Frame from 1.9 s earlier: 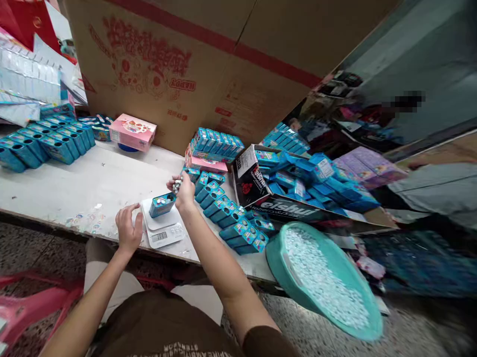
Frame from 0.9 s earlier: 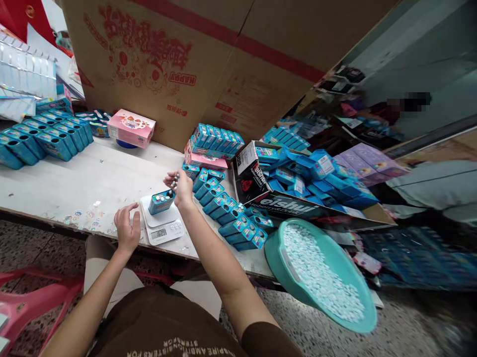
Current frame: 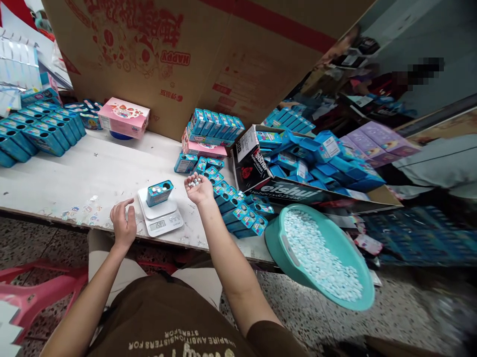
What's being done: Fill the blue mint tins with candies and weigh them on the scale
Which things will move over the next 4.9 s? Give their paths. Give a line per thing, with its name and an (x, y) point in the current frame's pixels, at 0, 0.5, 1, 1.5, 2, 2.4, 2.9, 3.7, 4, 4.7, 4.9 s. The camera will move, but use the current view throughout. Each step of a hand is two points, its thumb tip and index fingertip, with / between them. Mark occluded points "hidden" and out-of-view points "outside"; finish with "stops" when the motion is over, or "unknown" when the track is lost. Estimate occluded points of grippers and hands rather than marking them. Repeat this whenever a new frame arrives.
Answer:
handful of white candies: (194, 182) (199, 191) (199, 196) (202, 213) (205, 217) (205, 218) (184, 265) (188, 251) (193, 252) (184, 252) (185, 253)
left hand: (132, 208)/(134, 201) (133, 207)/(136, 202) (139, 202)/(137, 196) (163, 188)/(162, 184) (165, 187)/(161, 186) (162, 184)/(158, 184) (189, 266)/(191, 263) (168, 190)/(167, 184) (169, 183)/(167, 183) (188, 266)/(195, 261) (181, 259)/(188, 253)
right hand: (198, 176)/(197, 174) (203, 185)/(203, 182) (200, 188)/(200, 187) (203, 206)/(202, 205) (206, 209)/(206, 207) (205, 210)/(206, 209) (176, 245)/(178, 248) (186, 239)/(186, 242) (190, 239)/(191, 243) (181, 240)/(181, 243) (181, 240)/(182, 243)

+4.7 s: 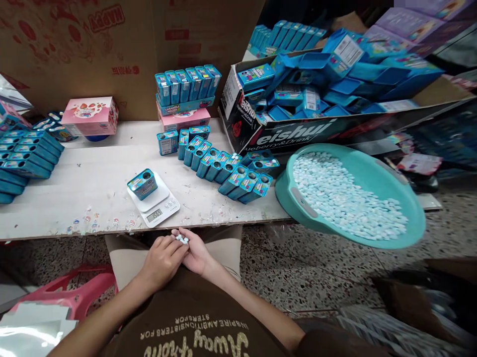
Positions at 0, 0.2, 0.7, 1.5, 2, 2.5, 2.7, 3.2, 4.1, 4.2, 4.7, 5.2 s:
blue mint tin: (143, 183) (143, 183) (143, 183) (150, 188) (171, 198) (171, 197) (157, 186) (139, 182) stops
handful of white candies: (182, 239) (182, 239) (186, 237) (198, 224) (190, 207) (191, 200) (193, 202) (204, 208) (206, 212) (206, 212) (202, 209) hidden
left hand: (184, 253)/(190, 247) (174, 248)/(180, 241) (125, 218)/(126, 212) (147, 195)/(144, 182) (161, 203)/(175, 193) (162, 202)/(171, 189) (161, 197)/(155, 185) (145, 188)/(136, 182) (119, 215)/(117, 208) (120, 215)/(118, 209) (116, 217)/(116, 211) (191, 226)/(193, 221)
right hand: (177, 228)/(176, 232) (178, 228)/(177, 231) (183, 226)/(180, 228) (198, 214)/(195, 212) (189, 198)/(190, 198) (189, 191)/(190, 190) (191, 193)/(191, 192) (203, 199)/(203, 200) (204, 204)/(203, 203) (205, 205)/(202, 203) (198, 197)/(196, 200) (189, 214)/(197, 233)

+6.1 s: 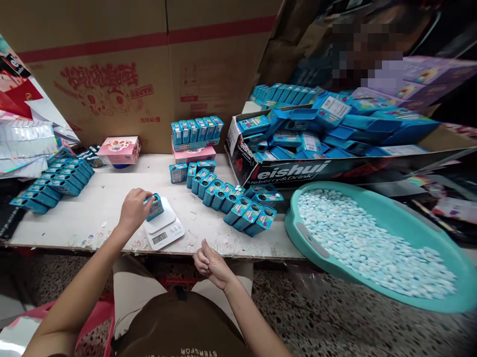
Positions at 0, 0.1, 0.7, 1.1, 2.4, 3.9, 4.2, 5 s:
blue mint tin: (154, 206) (154, 206) (154, 206) (154, 206) (154, 206) (64, 202) hidden hidden
left hand: (153, 197)/(152, 197) (154, 198)/(153, 195) (131, 207)/(133, 203) (131, 209)/(134, 208) (131, 223)/(119, 206) (58, 201)/(66, 196) (57, 197)/(58, 191) (177, 173)/(173, 168)
right hand: (202, 239)/(208, 262) (205, 239)/(210, 263) (218, 229)/(223, 250) stops

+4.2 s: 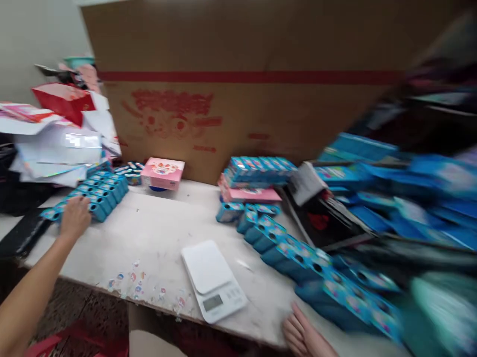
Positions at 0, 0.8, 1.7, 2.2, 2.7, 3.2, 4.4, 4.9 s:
blue mint tin: hidden (234, 206) (209, 251) (208, 252) (208, 252) (208, 255) (256, 269) (291, 299)
left hand: (92, 212)/(94, 205) (236, 212)/(231, 204) (219, 259)/(204, 248) (167, 268)/(162, 259) (164, 275)/(161, 271) (205, 247)/(227, 252) (303, 305)/(264, 267) (335, 339)/(322, 304)
right hand: (285, 298)/(300, 331) (318, 304)/(320, 335) (316, 313)/(325, 349) (313, 315)/(324, 351) (310, 316)/(322, 353) (311, 317)/(319, 350) outside outside/(436, 313)

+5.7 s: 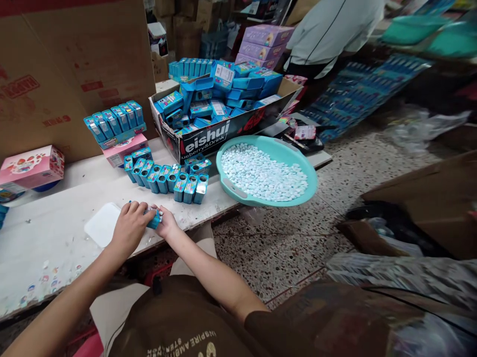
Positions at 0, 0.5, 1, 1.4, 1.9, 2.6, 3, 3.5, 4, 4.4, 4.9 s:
blue mint tin: (151, 217) (151, 218) (149, 216) (109, 214) (100, 225) (104, 226) (104, 226) (112, 218) (149, 208) (144, 207) (118, 211)
handful of white candies: (160, 215) (160, 214) (161, 210) (166, 215) (174, 223) (174, 226) (173, 226) (167, 222) (163, 216) stops
left hand: (147, 218)/(157, 213) (145, 219)/(157, 213) (139, 223)/(147, 209) (115, 216)/(104, 209) (103, 231)/(82, 223) (84, 267)/(85, 263) (85, 267)/(87, 264) (108, 226)/(101, 216) (141, 216)/(157, 210) (140, 215)/(154, 209) (121, 217)/(110, 211)
right hand: (158, 205)/(153, 205) (158, 206)/(154, 206) (159, 200)/(160, 202) (162, 205)/(165, 211) (169, 210)/(172, 218) (169, 213)/(172, 221) (168, 213)/(172, 221) (164, 211)/(164, 214) (155, 200)/(152, 200) (156, 202)/(153, 202) (161, 204)/(161, 203)

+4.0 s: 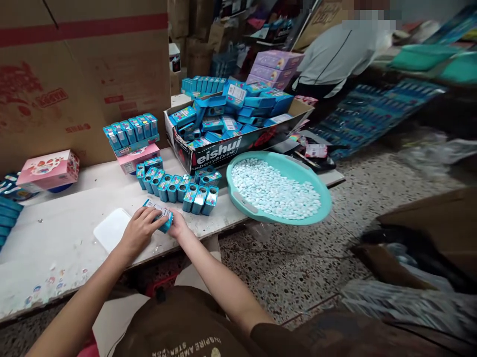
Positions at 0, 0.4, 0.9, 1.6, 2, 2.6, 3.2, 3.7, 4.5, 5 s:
blue mint tin: (159, 215) (154, 214) (129, 216) (106, 230) (106, 230) (106, 230) (148, 213) (153, 215) (109, 230) (107, 231)
handful of white candies: (172, 225) (169, 220) (171, 222) (176, 226) (176, 227) (176, 227) (167, 222) (167, 220) (175, 225) (194, 227)
left hand: (152, 223)/(168, 219) (151, 222)/(165, 217) (132, 222)/(122, 215) (96, 247)/(78, 241) (79, 265)/(79, 260) (95, 256)/(85, 250) (140, 221)/(152, 211) (146, 219)/(157, 210) (115, 232)/(103, 227) (165, 228)/(163, 221)
right hand: (164, 208)/(162, 208) (165, 210)/(162, 210) (170, 212)/(170, 212) (171, 217)/(176, 220) (171, 217)/(176, 221) (172, 217)/(176, 221) (165, 211)/(166, 214) (165, 210)/(164, 212) (172, 215)/(172, 218) (190, 217)/(192, 220)

